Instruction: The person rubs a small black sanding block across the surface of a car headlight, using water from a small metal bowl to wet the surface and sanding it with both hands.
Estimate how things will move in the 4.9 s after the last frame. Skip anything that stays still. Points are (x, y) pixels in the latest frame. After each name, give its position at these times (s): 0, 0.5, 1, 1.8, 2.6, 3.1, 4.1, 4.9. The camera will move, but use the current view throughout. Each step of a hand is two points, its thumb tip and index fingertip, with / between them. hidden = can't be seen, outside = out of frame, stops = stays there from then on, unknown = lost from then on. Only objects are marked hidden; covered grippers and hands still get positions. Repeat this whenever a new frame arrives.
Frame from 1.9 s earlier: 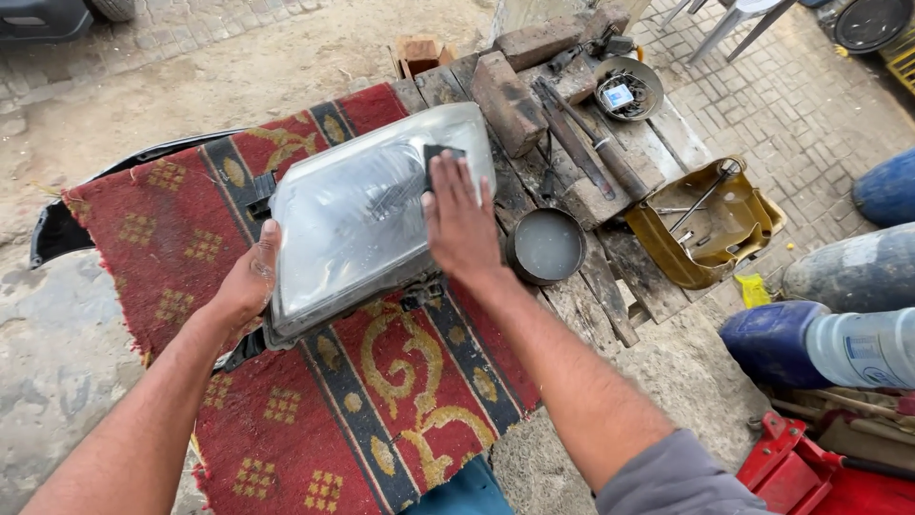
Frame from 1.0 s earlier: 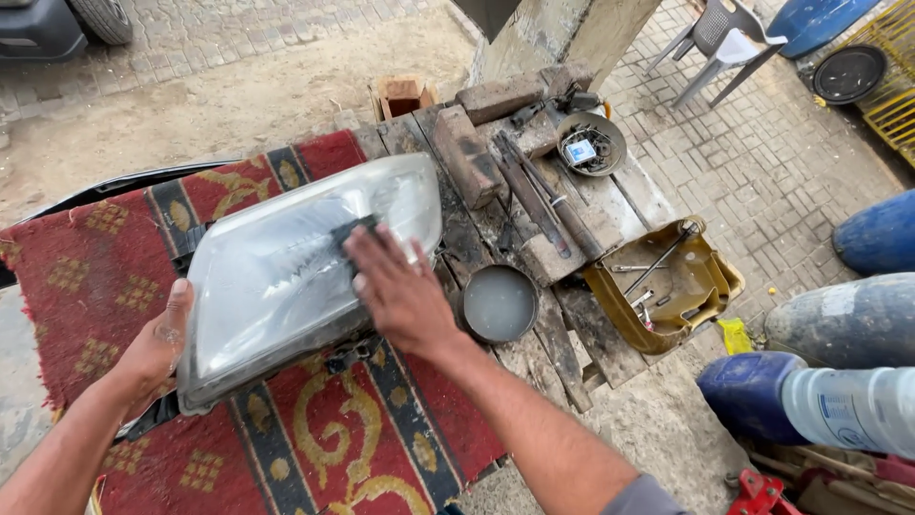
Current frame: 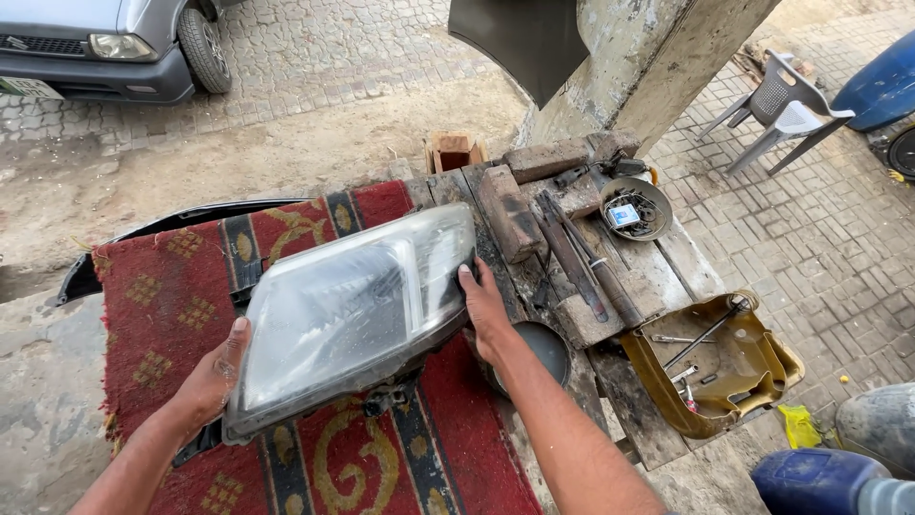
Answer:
cloudy car headlight: (353, 318) (369, 336) (361, 332) (369, 339) (380, 344) (379, 342) (391, 335) (388, 341)
small black sanding block: (470, 270) (489, 298) (464, 269) (362, 295) (394, 306) (408, 294) (431, 321) (381, 343)
left hand: (240, 321)/(273, 354) (249, 330)/(279, 352) (255, 326)/(287, 353) (264, 339)/(276, 347) (302, 343)/(297, 361) (294, 346)/(293, 363) (283, 368)/(302, 335) (295, 353)/(294, 346)
right hand: (462, 268)/(474, 256) (480, 295)/(496, 287) (462, 281)/(476, 253) (346, 333)/(335, 290) (370, 335)/(372, 293) (385, 325)/(389, 282) (419, 348)/(424, 307) (359, 390)/(361, 340)

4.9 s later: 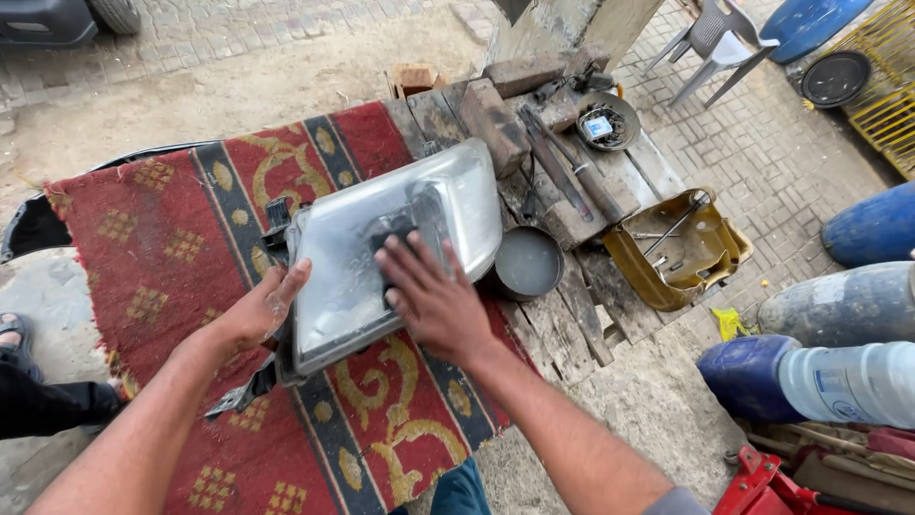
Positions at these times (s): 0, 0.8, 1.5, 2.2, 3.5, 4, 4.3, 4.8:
cloudy car headlight: (390, 256) (394, 254) (390, 254) (389, 252) (402, 254) (408, 255) (413, 261) (399, 252)
small black sanding block: (396, 245) (417, 188) (397, 252) (423, 267) (325, 273) (334, 300) (353, 243) (349, 237)
left hand: (303, 270)/(293, 272) (306, 262)/(301, 279) (297, 283)/(296, 271) (302, 293)/(302, 268) (316, 238)/(321, 262) (312, 249)/(317, 264) (314, 263)/(315, 278) (314, 237)/(310, 276)
right hand: (383, 287)/(374, 246) (400, 205)/(401, 172) (401, 284)/(373, 245) (422, 286)/(409, 245) (321, 325)/(301, 286) (350, 326)/(308, 306) (343, 259)/(333, 225) (349, 260)/(338, 223)

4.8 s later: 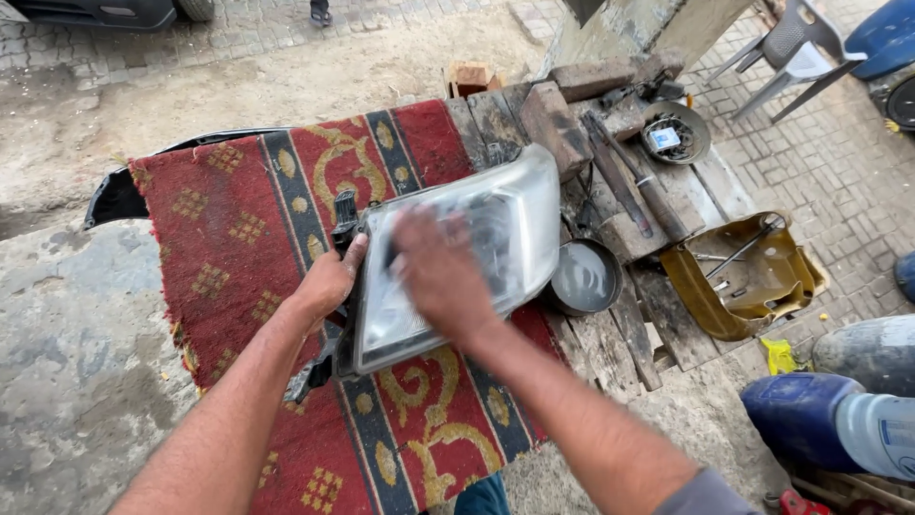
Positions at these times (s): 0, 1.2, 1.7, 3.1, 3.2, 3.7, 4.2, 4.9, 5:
small black sanding block: (407, 239) (463, 282) (482, 256) (529, 241) (514, 258) (409, 295) (412, 284) (399, 309) (412, 305)
left hand: (372, 235)/(361, 272) (357, 228)/(354, 277) (361, 228)/(351, 280) (355, 229)/(355, 286) (356, 229)/(354, 293) (364, 233)/(356, 289) (359, 238)/(354, 288) (354, 232)/(357, 287) (352, 232)/(360, 284)
right hand: (405, 262)/(398, 224) (449, 313)/(447, 270) (483, 270)/(480, 228) (531, 246)/(544, 217) (504, 276)/(520, 238) (405, 332)/(389, 288) (417, 319)/(393, 280) (445, 335)/(381, 327) (433, 331)/(390, 327)

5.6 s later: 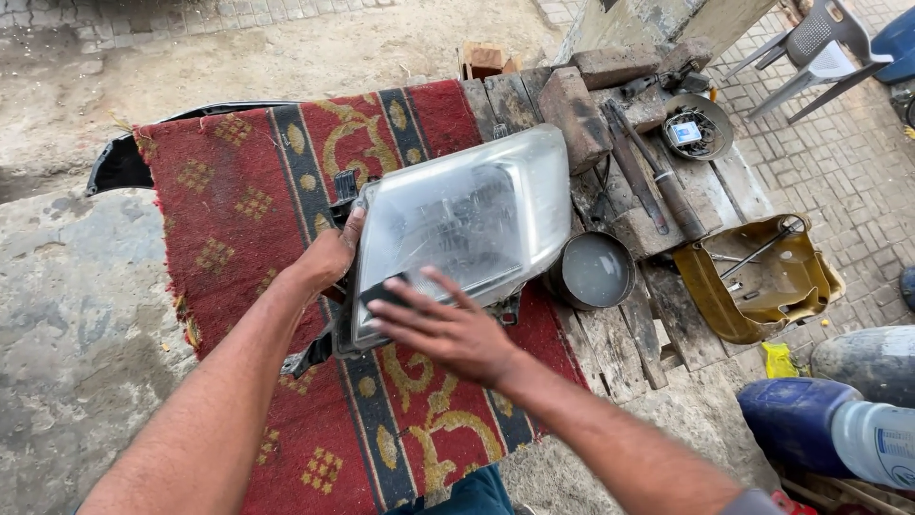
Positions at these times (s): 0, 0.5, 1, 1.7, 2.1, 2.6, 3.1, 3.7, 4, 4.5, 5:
small black sanding block: (387, 299) (418, 291) (414, 304) (398, 301) (406, 301) (379, 298) (376, 299) (415, 281) (371, 291) (414, 270) (442, 268)
left hand: (367, 209)/(367, 265) (372, 206)/(367, 262) (365, 207)/(368, 259) (361, 209)/(369, 262) (364, 207)/(366, 260) (358, 281)/(347, 306) (350, 341)/(340, 297) (372, 341)/(335, 310) (370, 342)/(333, 302) (372, 341)/(332, 304) (373, 342)/(330, 309)
right hand: (428, 327)/(373, 323) (437, 311)/(400, 310) (412, 327)/(404, 323) (397, 338)/(392, 311) (431, 327)/(394, 314) (410, 320)/(362, 307) (401, 319)/(361, 306) (451, 304)/(399, 292) (414, 309)/(352, 302) (450, 284)/(401, 283) (467, 286)/(430, 278)

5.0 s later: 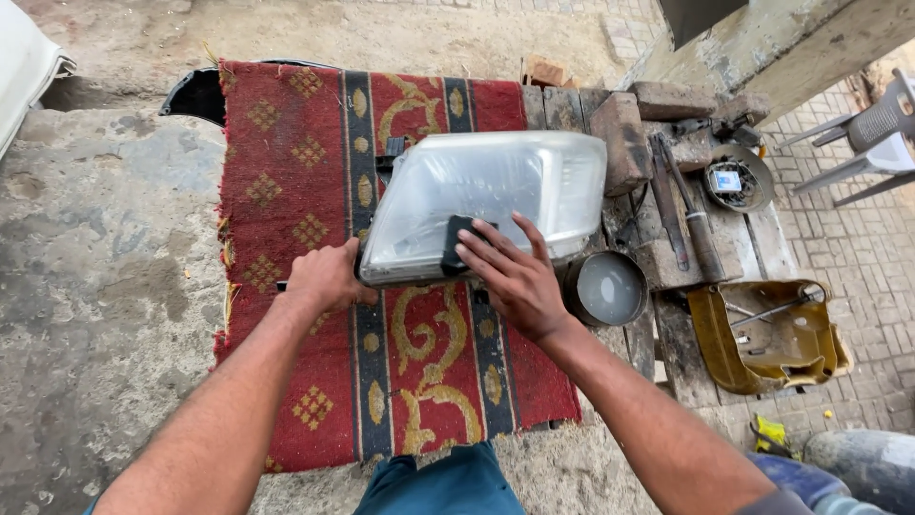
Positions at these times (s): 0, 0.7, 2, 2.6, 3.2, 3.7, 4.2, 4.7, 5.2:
cloudy car headlight: (486, 206) (488, 208) (491, 204) (484, 212) (479, 214) (483, 228) (498, 246) stops
small black sanding block: (469, 243) (408, 254) (386, 254) (510, 217) (530, 235) (541, 253) (567, 236) (588, 198) (488, 204)
left hand: (386, 303)/(353, 264) (383, 303)/(355, 262) (387, 301)/(359, 260) (388, 306)/(355, 266) (384, 304)/(352, 264) (390, 203)/(374, 169) (475, 167)/(412, 161) (469, 173)/(411, 162) (469, 177)/(413, 169)
right hand: (487, 266)/(456, 249) (444, 277)/(394, 262) (420, 283)/(369, 259) (495, 246)/(493, 205) (512, 265)/(523, 221) (501, 283)/(540, 241) (537, 262)/(559, 225) (582, 217)/(588, 185) (487, 229)/(479, 193)

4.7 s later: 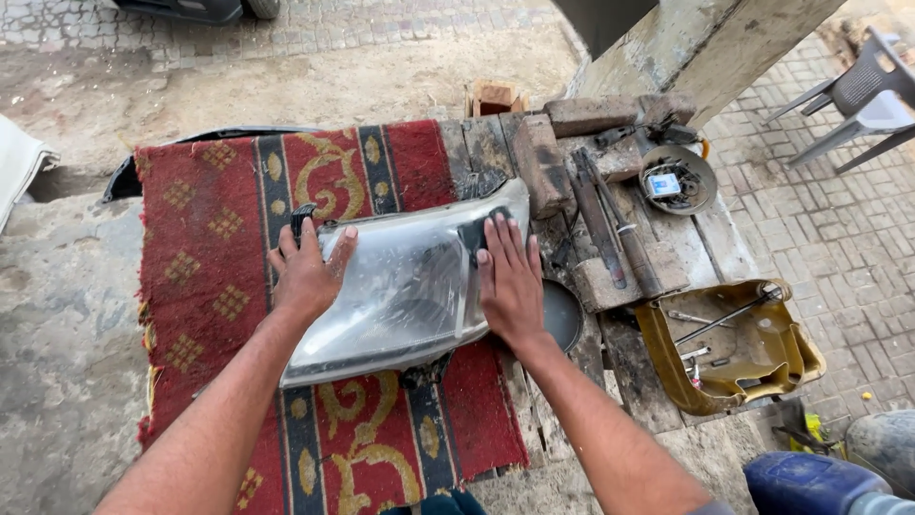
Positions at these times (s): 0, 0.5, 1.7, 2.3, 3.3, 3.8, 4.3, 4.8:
cloudy car headlight: (403, 292) (401, 289) (402, 294) (391, 302) (376, 277) stops
small black sanding block: (485, 233) (377, 257) (515, 194) (508, 198) (466, 293) (483, 265) (469, 265) (495, 256)
left hand: (348, 230)/(302, 223) (350, 233)/(308, 228) (339, 229)/(332, 221) (334, 230)/(329, 223) (327, 195)/(324, 204) (329, 192)/(324, 201) (323, 197)/(319, 208) (323, 196)/(318, 212)
right hand: (479, 255)/(486, 219) (378, 283)/(367, 247) (497, 193)/(517, 188) (522, 192)/(521, 191) (428, 301)/(484, 279) (452, 258)/(499, 264) (430, 261)/(487, 264) (464, 241)/(509, 257)

